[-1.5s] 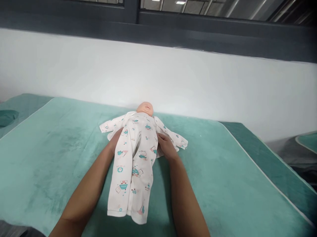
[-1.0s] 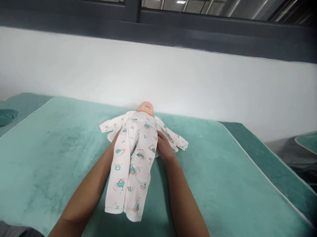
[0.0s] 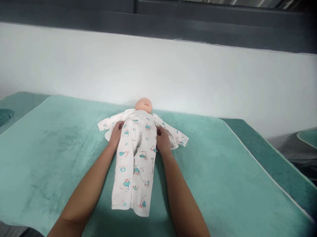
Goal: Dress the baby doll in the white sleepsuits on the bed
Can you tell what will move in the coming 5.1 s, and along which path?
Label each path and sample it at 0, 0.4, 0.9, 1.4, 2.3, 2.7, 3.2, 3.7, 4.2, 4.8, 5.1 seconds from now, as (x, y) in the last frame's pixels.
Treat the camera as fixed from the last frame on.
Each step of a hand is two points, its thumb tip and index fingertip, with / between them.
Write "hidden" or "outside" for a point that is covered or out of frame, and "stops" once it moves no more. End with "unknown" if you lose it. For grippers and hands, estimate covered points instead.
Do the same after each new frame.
white printed sleepsuit top: (157, 120) (157, 120) (157, 120) (157, 120) (157, 120) (157, 120) (157, 120) (157, 120) (136, 137) (131, 143) (132, 138)
white printed sleepsuit trousers: (136, 157) (136, 156) (136, 156) (132, 156) (134, 172) (132, 173) (133, 182) (132, 188) (130, 205) stops
left hand: (128, 126)/(127, 124) (128, 125)/(128, 126) (126, 121)/(129, 119) (126, 121)/(127, 121) (121, 150)/(123, 142) (118, 164)/(122, 153) (126, 161)/(129, 150) (114, 168)/(120, 165) (105, 149)/(103, 148) (99, 149)/(99, 148) (105, 148)/(102, 146)
right hand: (154, 132)/(152, 129) (154, 131)/(152, 129) (156, 126)/(154, 123) (149, 123)/(151, 124) (148, 155)/(145, 148) (145, 156)/(143, 149) (146, 170)/(143, 164) (152, 172)/(147, 167) (169, 150)/(173, 147) (150, 168)/(151, 159) (148, 130)/(151, 128)

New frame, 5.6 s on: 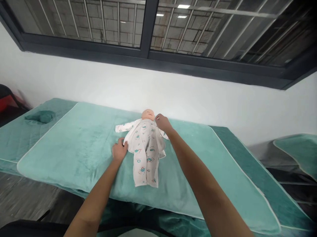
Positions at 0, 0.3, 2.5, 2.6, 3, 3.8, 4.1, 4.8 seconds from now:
white printed sleepsuit top: (146, 132) (145, 132) (149, 134) (149, 134) (149, 134) (149, 135) stops
right hand: (156, 121)/(155, 122) (153, 139)/(154, 135) (162, 186)/(159, 178) (161, 186)/(158, 179) (170, 162)/(168, 159) (154, 119)/(153, 122) (153, 120)/(151, 120) (152, 123)/(151, 121)

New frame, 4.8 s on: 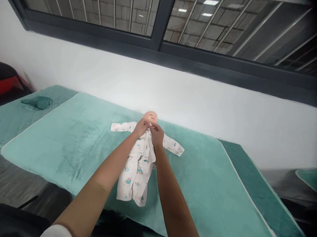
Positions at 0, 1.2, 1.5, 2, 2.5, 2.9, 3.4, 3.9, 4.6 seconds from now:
left hand: (150, 124)/(149, 124) (148, 126)/(149, 124) (147, 126)/(149, 124) (146, 127)/(147, 124) (143, 133)/(143, 134) (148, 131)/(148, 133) (149, 133)/(147, 134) (147, 135)/(144, 133) (144, 136)/(143, 134)
right hand: (150, 126)/(151, 124) (150, 129)/(150, 126) (151, 129)/(149, 126) (150, 132)/(151, 131) (147, 135)/(147, 137) (149, 134)/(149, 133) (147, 138)/(148, 134) (142, 142)/(147, 134) (142, 143)/(146, 134)

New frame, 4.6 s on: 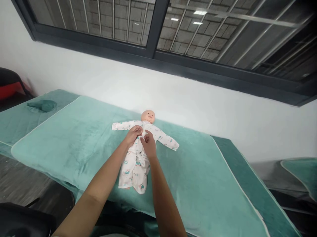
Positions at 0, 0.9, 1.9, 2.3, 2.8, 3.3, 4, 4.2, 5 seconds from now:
left hand: (144, 131)/(142, 131) (139, 137)/(139, 137) (143, 139)/(143, 140) (144, 140)/(142, 140) (143, 140)/(140, 138) (131, 134)/(132, 133) (111, 125)/(112, 121) (111, 126)/(112, 121) (128, 185)/(131, 173)
right hand: (142, 138)/(145, 131) (145, 143)/(143, 142) (144, 143)/(143, 139) (144, 143)/(143, 139) (141, 145)/(143, 139) unknown

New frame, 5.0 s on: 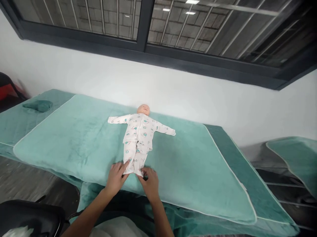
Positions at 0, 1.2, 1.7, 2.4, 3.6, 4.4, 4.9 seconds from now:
crumpled off-white sleepsuit: (20, 233) (20, 233) (20, 233) (20, 233) (49, 179) (169, 151) (166, 156)
left hand: (129, 173)/(130, 162) (134, 139)/(133, 131) (127, 142)/(128, 138) (116, 164)/(119, 160) (61, 183)/(46, 178) (120, 159)/(123, 151) (131, 129)/(133, 129)
right hand: (138, 174)/(141, 174) (145, 142)/(149, 134) (149, 142)/(149, 137) (152, 156)/(151, 154) (149, 166)/(147, 168) (162, 158)/(167, 146) (173, 143)/(173, 142)

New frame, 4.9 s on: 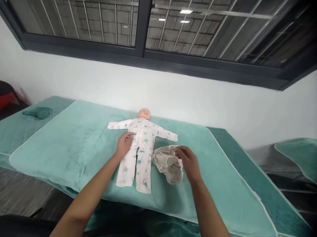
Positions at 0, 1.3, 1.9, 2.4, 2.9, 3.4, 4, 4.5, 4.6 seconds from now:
left hand: (132, 134)/(134, 134) (138, 128)/(142, 127) (138, 132)/(143, 129) (136, 139)/(141, 138) (135, 139)/(141, 137) (135, 139)/(142, 137) (135, 140)/(142, 137) (139, 141)/(139, 139) (136, 138)/(136, 138)
right hand: (177, 148)/(176, 148) (141, 131)/(143, 131) (147, 134)/(148, 135) (139, 142)/(140, 143) (139, 141)/(140, 143) (144, 141)/(142, 143) (143, 139)/(141, 140) (149, 139)/(148, 142) (151, 141)/(150, 143)

